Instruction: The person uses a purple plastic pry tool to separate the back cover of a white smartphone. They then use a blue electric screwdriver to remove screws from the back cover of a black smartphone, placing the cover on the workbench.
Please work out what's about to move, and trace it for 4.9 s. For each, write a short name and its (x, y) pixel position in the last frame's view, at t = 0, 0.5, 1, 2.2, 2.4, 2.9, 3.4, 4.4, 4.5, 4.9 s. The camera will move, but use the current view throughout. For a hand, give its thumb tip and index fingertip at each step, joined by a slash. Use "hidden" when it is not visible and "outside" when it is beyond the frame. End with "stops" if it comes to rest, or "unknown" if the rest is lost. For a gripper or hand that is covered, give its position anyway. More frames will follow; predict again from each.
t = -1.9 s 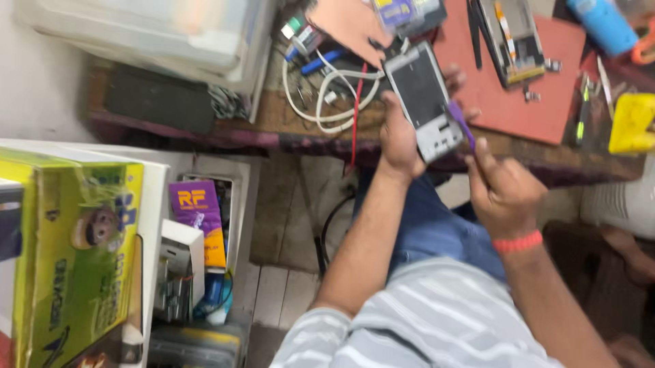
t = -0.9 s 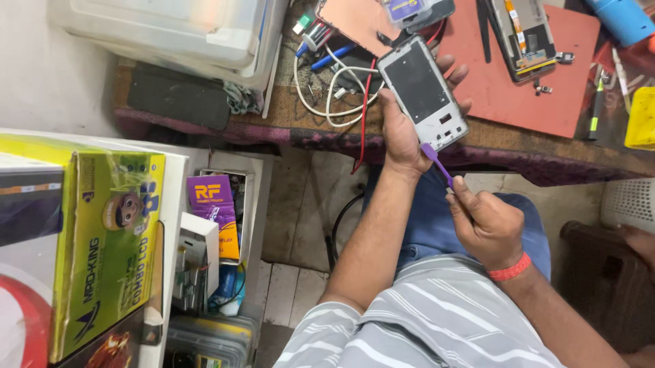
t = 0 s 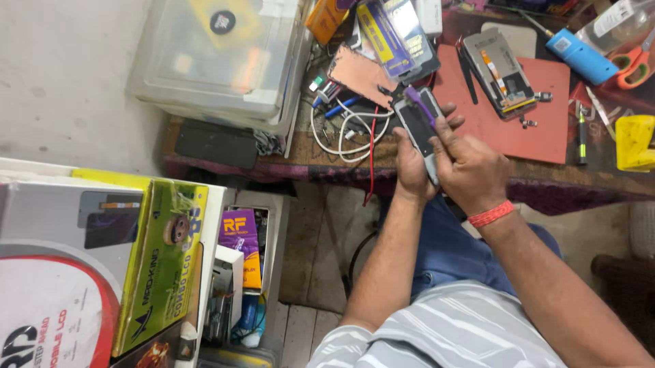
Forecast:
white smartphone frame: (420, 128) (423, 134) (427, 137) (422, 132) (418, 135) (416, 132) (427, 133) (469, 155) (464, 153) (454, 150)
purple plastic tool: (421, 106) (434, 102) (446, 115) (463, 178) (431, 195) (426, 116) (436, 132) (465, 86) stops
left hand: (390, 128)/(440, 107) (394, 125)/(443, 110) (392, 127)/(438, 112) (382, 124)/(422, 98) (377, 128)/(415, 107) (374, 130)/(416, 105) (414, 127)/(424, 94) (452, 165)/(460, 155) (452, 168)/(455, 158) (437, 161)/(434, 175)
right hand: (430, 143)/(432, 121) (437, 142)/(439, 118) (457, 148)/(461, 125) (475, 208)/(480, 189) (457, 227)/(460, 207) (444, 148)/(447, 130) (456, 162)/(459, 143) (504, 163)/(496, 148) (498, 159)/(498, 141) (514, 154)/(522, 140)

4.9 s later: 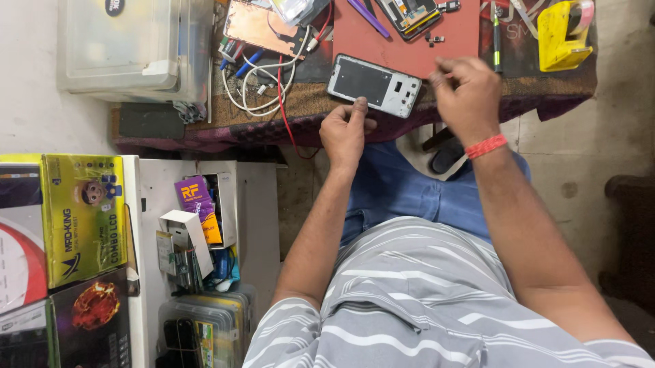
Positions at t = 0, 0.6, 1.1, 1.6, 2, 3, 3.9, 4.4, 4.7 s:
phone display panel with orange flex cable: (409, 13) (409, 13) (409, 13) (409, 13) (402, 9) outside outside outside outside
left hand: (361, 100)/(365, 116) (357, 97)/(369, 115) outside/(316, 10) outside outside outside outside outside outside
right hand: (430, 78)/(436, 62) (440, 45)/(445, 41) (434, 41)/(434, 33) (437, 40)/(444, 42) (443, 42)/(448, 40) (468, 29)/(466, 19) (457, 47)/(449, 39) stops

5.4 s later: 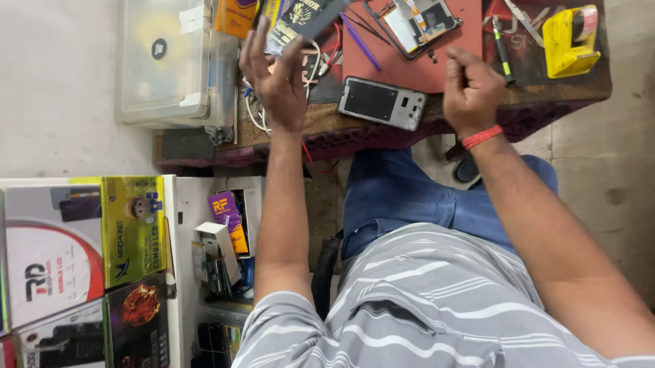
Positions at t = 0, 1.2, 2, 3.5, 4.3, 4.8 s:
black phone back cover: (312, 20) (312, 91) (349, 97) (353, 103) stops
blue electric screwdriver: hidden outside (434, 187) (425, 175) (426, 179) (422, 182)
left hand: (301, 43)/(305, 31) (282, 99)/(315, 66) (313, 94)/(354, 73) (316, 98)/(359, 88) (315, 97)/(350, 85) (316, 98)/(353, 88)
right hand: (449, 55)/(450, 50) outside (426, 186)/(436, 172) (418, 184)/(430, 162) stops

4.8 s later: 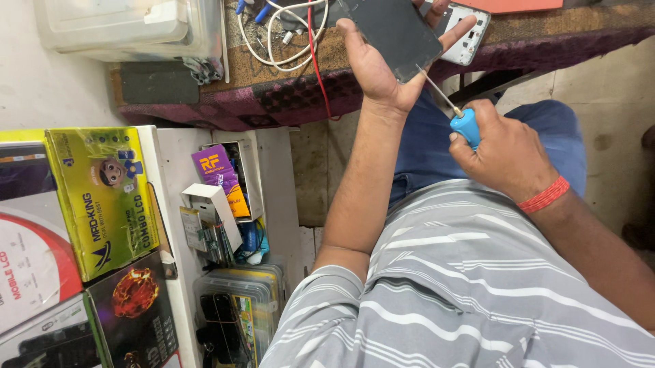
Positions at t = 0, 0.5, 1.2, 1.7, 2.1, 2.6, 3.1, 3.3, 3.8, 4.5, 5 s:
black phone back cover: (392, 26) (394, 25) (393, 27) (397, 27) (402, 29) (404, 31) (402, 30) (400, 31) (386, 30) (396, 30) (396, 31)
left hand: (336, 16)/outside (336, 17)/outside (339, 18)/(408, 1) (339, 20)/outside (345, 22)/(410, 4) (344, 22)/(410, 2) (344, 23)/(413, 5) (346, 26)/(414, 13) (338, 41)/(407, 15) (344, 37)/(416, 18) (343, 38)/(417, 17)

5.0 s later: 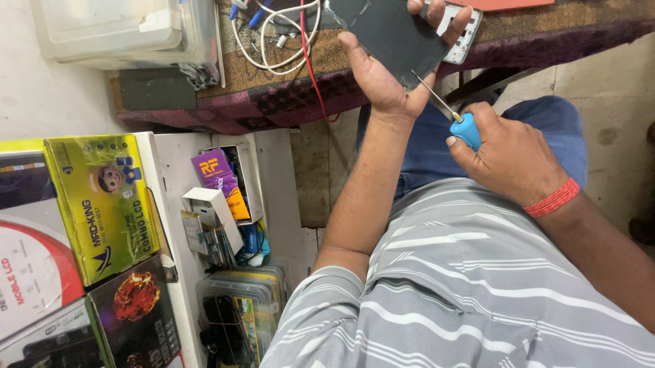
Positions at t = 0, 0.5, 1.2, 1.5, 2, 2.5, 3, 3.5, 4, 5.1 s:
black phone back cover: (387, 31) (388, 30) (391, 30) (396, 33) (395, 33) (417, 31) (404, 23) (393, 31) (395, 33) (389, 37)
blue electric screwdriver: (467, 132) (465, 132) (470, 131) (464, 136) (470, 135) (480, 131) (474, 131) (474, 135) (470, 141) (472, 141)
left hand: (335, 39)/(407, 16) (340, 38)/(410, 19) (341, 38)/(405, 15) (341, 38)/(408, 18) (340, 38)/(412, 14) (365, 8)/(436, 2) (357, 14)/outside (352, 34)/(411, 4) (350, 42)/(414, 0) (349, 44)/(401, 5)
right hand: (452, 142)/(469, 115) (452, 141)/(470, 114) (454, 143)/(471, 117) (452, 143)/(469, 118) (456, 143)/(473, 118) (464, 143)/(482, 118) (459, 144)/(477, 119) (457, 148)/(473, 127) (459, 149)/(474, 125) (461, 152)/(479, 128)

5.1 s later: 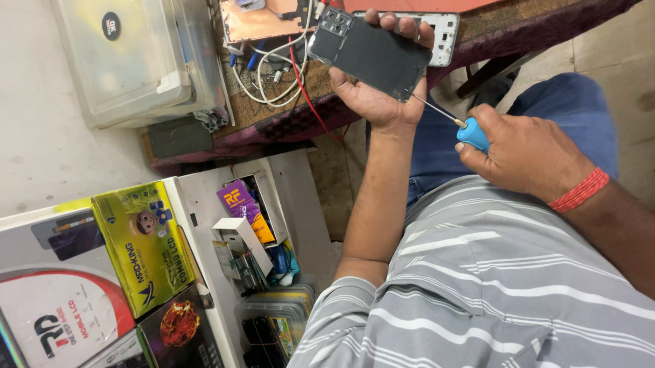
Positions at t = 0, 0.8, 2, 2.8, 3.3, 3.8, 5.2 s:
blue electric screwdriver: (474, 135) (474, 132) (470, 138) (471, 133) (468, 134) (460, 140) (462, 141)
left hand: (335, 68)/(374, 25) (335, 66)/(379, 23) (322, 81)/(382, 23) (318, 81)/(381, 19) (318, 82)/(382, 21) (335, 74)/(382, 31) (324, 84)/(368, 37)
right hand: (463, 147)/(479, 121) (462, 148)/(478, 122) (455, 154)/(472, 126) (459, 148)/(474, 121) (455, 152)/(471, 124) (448, 155)/(462, 125) (451, 158)/(462, 127)

